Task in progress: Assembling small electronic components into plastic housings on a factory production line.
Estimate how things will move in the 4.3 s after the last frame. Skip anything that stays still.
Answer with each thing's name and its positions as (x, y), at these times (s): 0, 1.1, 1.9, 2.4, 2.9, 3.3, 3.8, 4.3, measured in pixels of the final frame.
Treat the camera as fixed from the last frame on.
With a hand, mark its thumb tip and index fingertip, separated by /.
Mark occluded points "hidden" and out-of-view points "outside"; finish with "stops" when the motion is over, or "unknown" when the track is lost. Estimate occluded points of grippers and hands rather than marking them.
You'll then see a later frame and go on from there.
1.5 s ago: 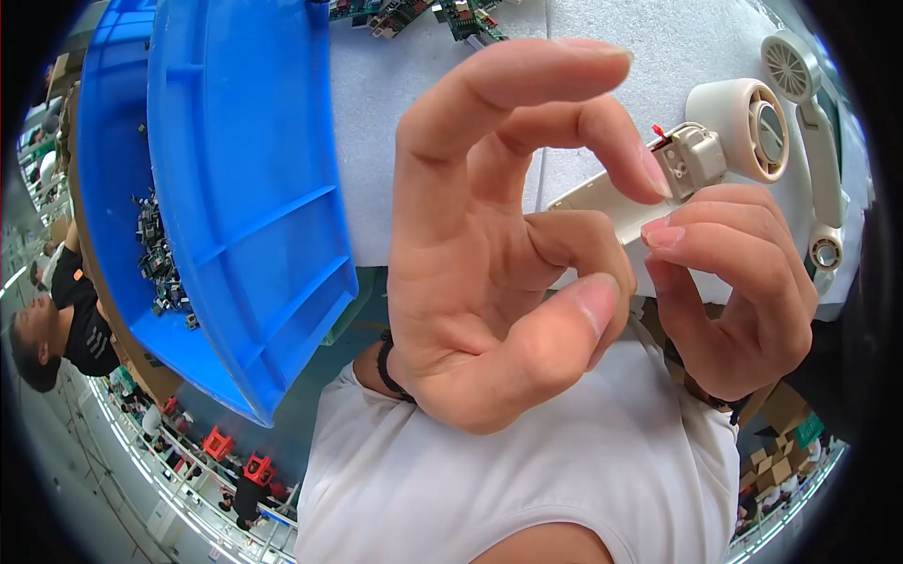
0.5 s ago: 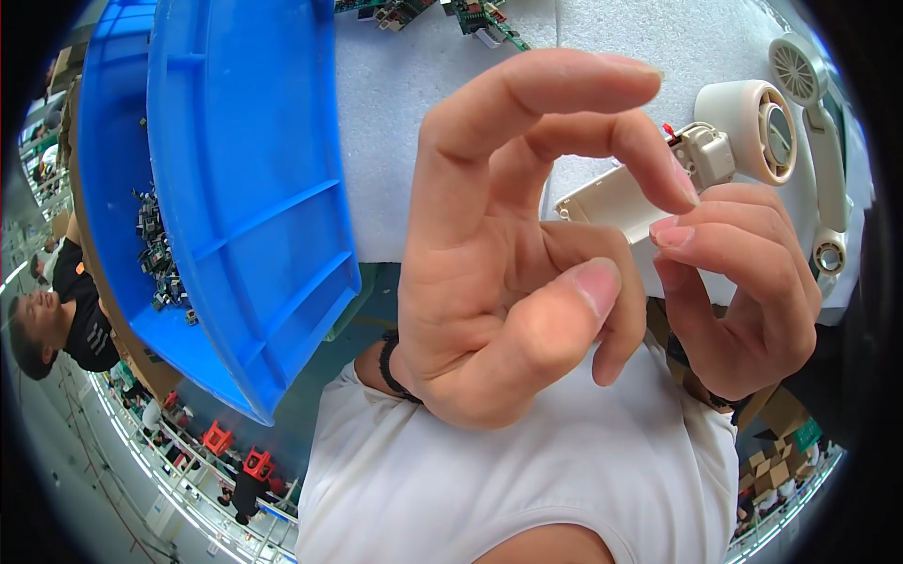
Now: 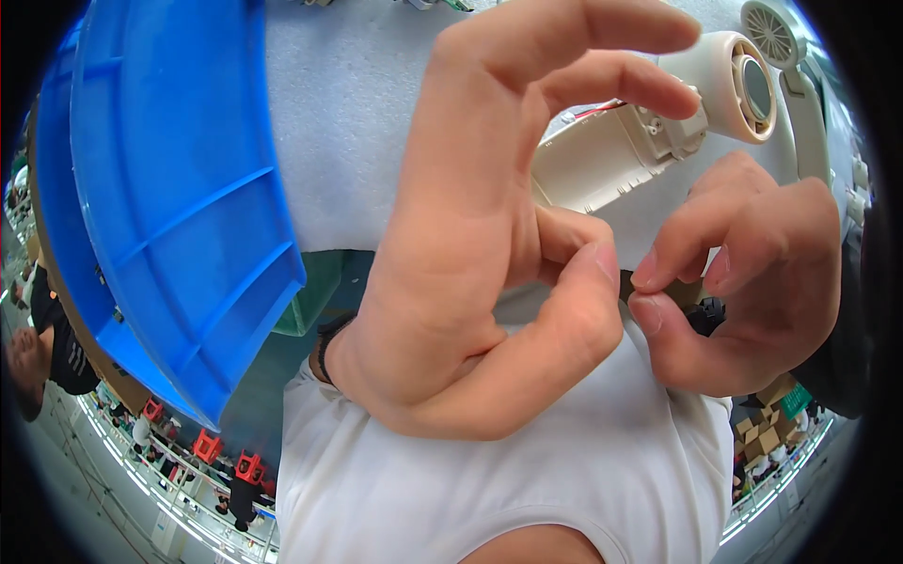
small green circuit board: hidden hidden hidden hidden hidden hidden outside (404, 9)
left hand: (591, 236)/outside (589, 233)/outside (582, 228)/outside (574, 224)/outside (571, 220)/(588, 4) (492, 169)/(484, 3) (421, 3)/outside (416, 15)/outside
right hand: (662, 295)/(715, 263) (647, 299)/(710, 291) (656, 312)/(723, 277) (650, 304)/(714, 275) (654, 296)/(727, 248) unknown

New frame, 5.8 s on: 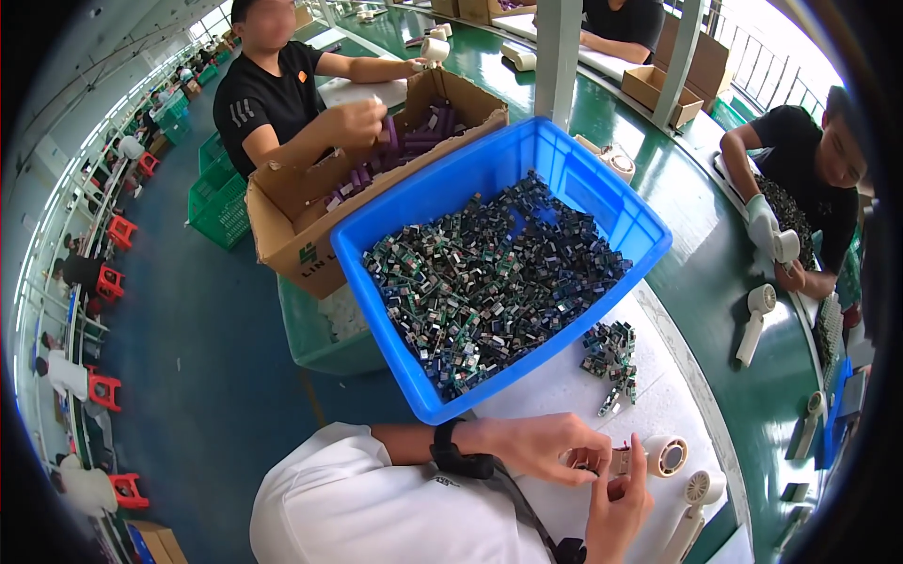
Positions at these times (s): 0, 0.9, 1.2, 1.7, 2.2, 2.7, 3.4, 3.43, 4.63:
cream handheld fan housing: (632, 458) (614, 483) (610, 487) (616, 482) (612, 481) (613, 486) (602, 484) (602, 485) (606, 494)
small green circuit board: hidden (579, 479) (560, 480) (583, 456) (586, 453) (580, 459) (572, 466) (572, 464) (576, 490)
left hand: (587, 482)/(595, 470) (547, 496)/(556, 493) (550, 485)/(564, 478) (576, 473)/(595, 452) (582, 468)/(601, 448) (592, 474)/(613, 469) (567, 482)/(588, 468) (564, 478)/(584, 463) (559, 479)/(585, 483)
right hand: (605, 469)/(633, 441) (594, 479)/(601, 470) (590, 480)/(598, 473) (599, 475)/(609, 467) (596, 476)/(607, 469) (600, 482)/(610, 473) (583, 493)/(592, 485) (581, 490)/(590, 481) (580, 500)/(594, 499)

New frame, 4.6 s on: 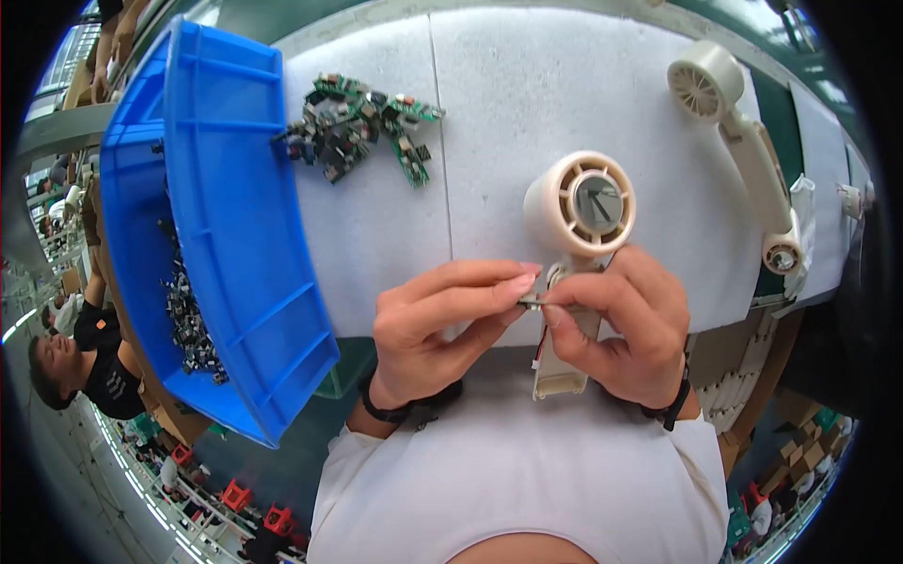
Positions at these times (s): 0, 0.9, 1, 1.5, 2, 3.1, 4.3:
cream handheld fan housing: (574, 265) (561, 274) (557, 273) (555, 252) (565, 254) (551, 247) (492, 302)
small green circuit board: (531, 302) (530, 300) (524, 297) (511, 269) (526, 258) (538, 242) (529, 246)
left hand: (502, 305)/(525, 289) (507, 310)/(523, 293) (505, 305)/(520, 287) (500, 287)/(509, 257) (510, 276)/(522, 243) (522, 267)/(533, 232) (541, 291)/(530, 237)
right hand: (557, 302)/(565, 292) (538, 307)/(544, 294) (542, 302)/(543, 289) (531, 283)/(535, 266) (559, 320)/(513, 314) (578, 282)/(580, 276) (575, 245)/(571, 238)

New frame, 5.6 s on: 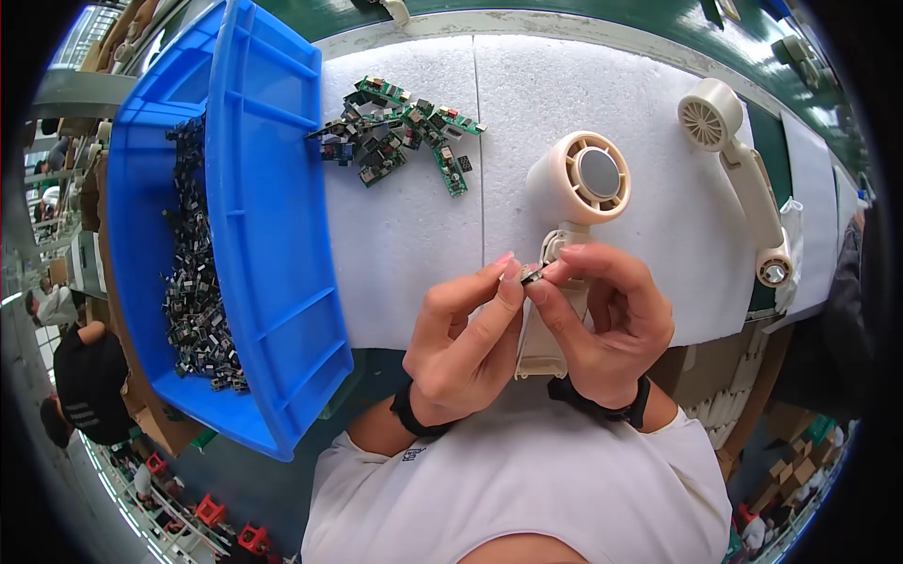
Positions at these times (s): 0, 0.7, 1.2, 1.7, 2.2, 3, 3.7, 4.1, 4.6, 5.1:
cream handheld fan housing: (567, 247) (565, 242) outside outside stops
small green circuit board: (533, 275) (557, 268) outside hidden hidden hidden hidden hidden hidden hidden
cream handheld fan housing: outside outside outside outside outside (634, 262) (630, 260) (622, 276) (628, 266) (631, 261)
small green circuit board: hidden hidden (467, 167) (481, 168) (492, 150) (530, 239) (588, 364) (545, 297) (591, 289) (581, 334)
left hand: (509, 291)/(521, 266) (531, 290)/(549, 260) (496, 198)/(485, 154) (501, 194)/(491, 171) (517, 215)/(521, 186) (523, 290)/(559, 278) (559, 364)/(593, 354) (543, 317)/(542, 270) (575, 305)/(585, 263) (571, 350)/(590, 320)
right hand: (531, 289)/(565, 240) (572, 255)/(572, 138) outside outside outside (617, 336)/(621, 335) (593, 304)/(592, 278) (582, 296)/(590, 271) (590, 298)/(589, 264) (583, 288)/(584, 249)

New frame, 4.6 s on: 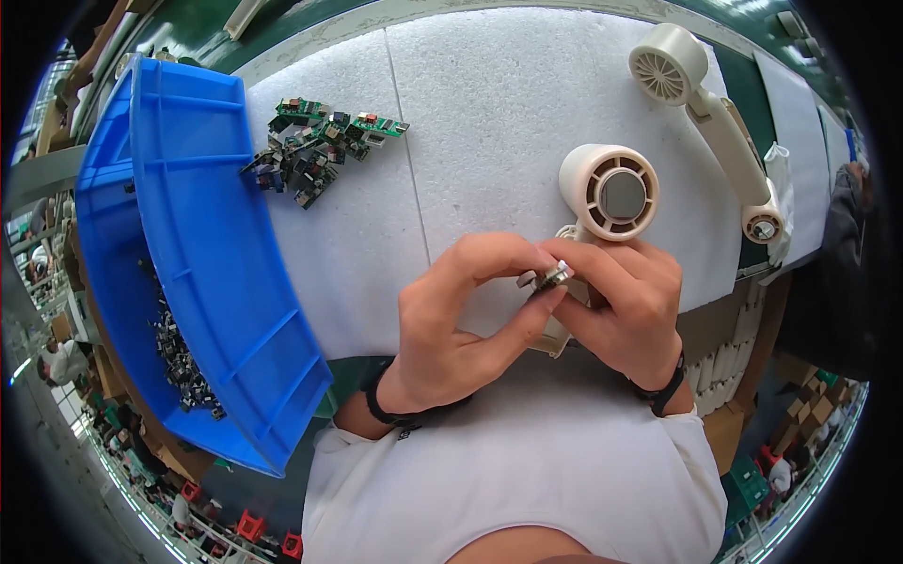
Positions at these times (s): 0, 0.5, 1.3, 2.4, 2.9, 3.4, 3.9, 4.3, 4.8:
small green circuit board: (549, 278) (542, 328) (514, 272) (535, 266) (515, 256) (530, 264) (540, 285) (552, 294) (537, 283)
left hand: (536, 294)/(535, 255) (536, 342)/(544, 317) (537, 275)/(523, 247) (515, 281)/(532, 235) (497, 274)/(504, 233) (512, 281)/(522, 241) (512, 299)/(536, 273) (519, 310)/(547, 284) (511, 297)/(533, 271)
right hand: (556, 282)/(547, 249) (545, 274)/(538, 235) (565, 263)/(550, 242) (562, 273)/(561, 267) (556, 273)/(548, 264) (558, 272)/(561, 264) (560, 284)/(568, 272) (563, 299)/(572, 281) (557, 294)/(569, 264)

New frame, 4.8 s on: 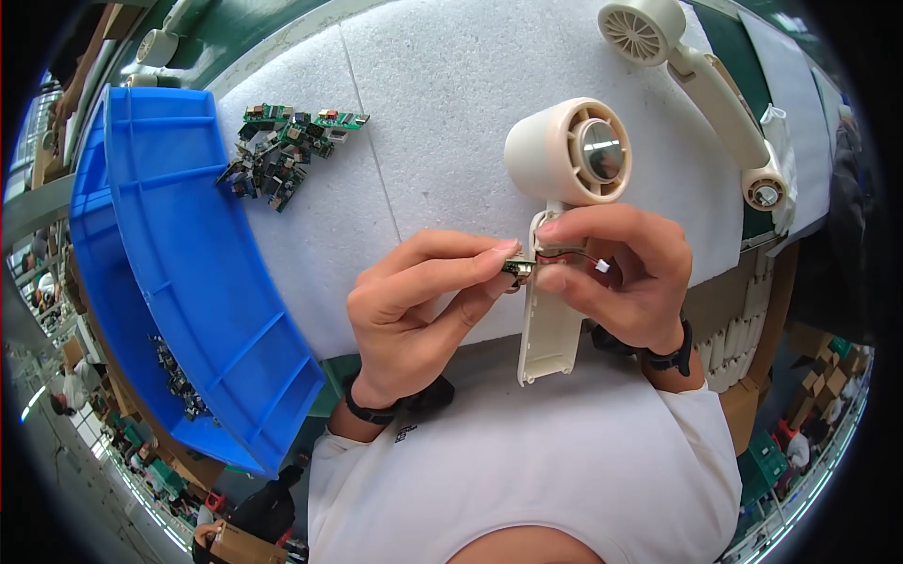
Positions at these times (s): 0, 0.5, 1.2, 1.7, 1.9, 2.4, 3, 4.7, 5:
cream handheld fan housing: (563, 230) (558, 233) (553, 232) (551, 235) (554, 239) (556, 241) (550, 231) outside outside
small green circuit board: (518, 268) (511, 247) (515, 250) (511, 259) (513, 265) (523, 271) (522, 263) hidden hidden
small green circuit board: hidden hidden hidden hidden hidden hidden hidden (323, 190) (355, 195)
left hand: (492, 284)/(509, 255) (485, 274)/(497, 233) (486, 270)/(503, 238) (482, 276)/(499, 246) (486, 287)/(503, 254) (495, 293)/(513, 258) (487, 278)/(505, 246) (348, 201)/(327, 182) (358, 216)/(342, 192)
right hand: (541, 278)/(549, 245) (560, 303)/(549, 283) (551, 251)/(537, 242) (539, 260)/(534, 245) (543, 261)/(537, 236) (544, 276)/(540, 252) (544, 268)/(542, 249) outside outside

